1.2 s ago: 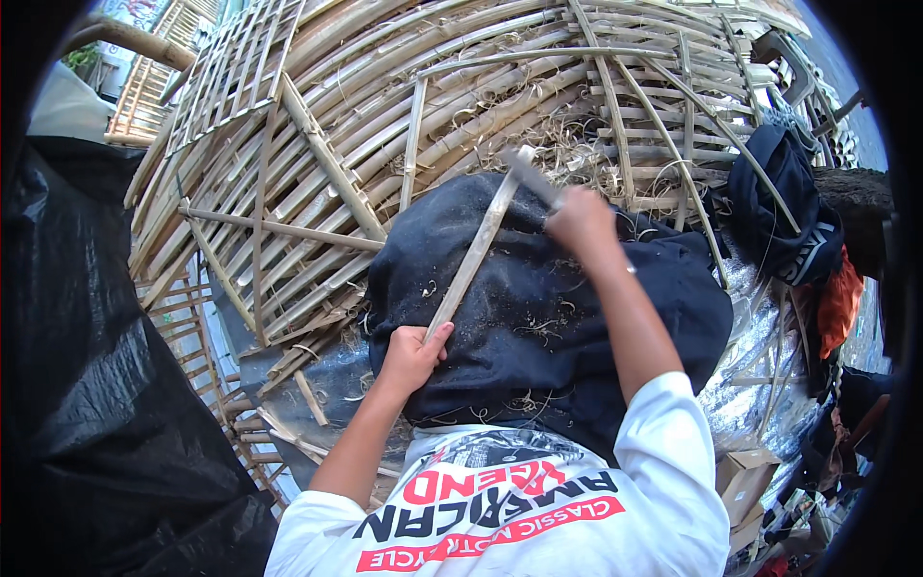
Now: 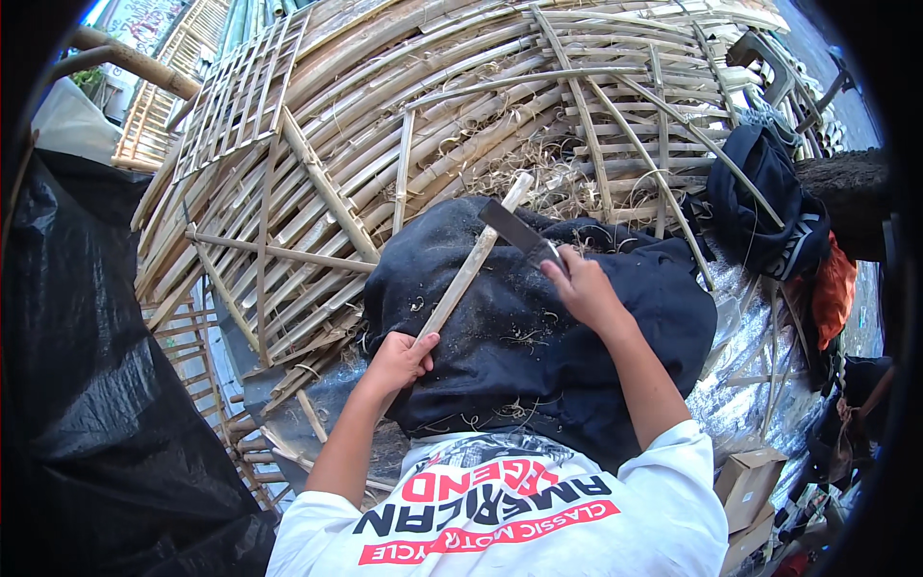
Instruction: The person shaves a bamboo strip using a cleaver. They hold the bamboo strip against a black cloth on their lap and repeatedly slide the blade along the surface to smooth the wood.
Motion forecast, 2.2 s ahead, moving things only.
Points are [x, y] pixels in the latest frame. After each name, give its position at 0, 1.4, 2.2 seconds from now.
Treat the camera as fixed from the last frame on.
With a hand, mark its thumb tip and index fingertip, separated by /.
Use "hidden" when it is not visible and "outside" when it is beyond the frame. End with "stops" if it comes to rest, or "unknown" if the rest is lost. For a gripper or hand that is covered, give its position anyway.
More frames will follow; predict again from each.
pale bamboo strip: [475, 261] [478, 266] [459, 299]
cleaver with dark blade: [525, 239] [507, 265] [485, 301]
left hand: [438, 334]/[426, 369] [441, 336]/[429, 371] [393, 387]/[385, 401]
right hand: [546, 264]/[557, 262] [516, 297]/[534, 293] [499, 339]/[507, 323]

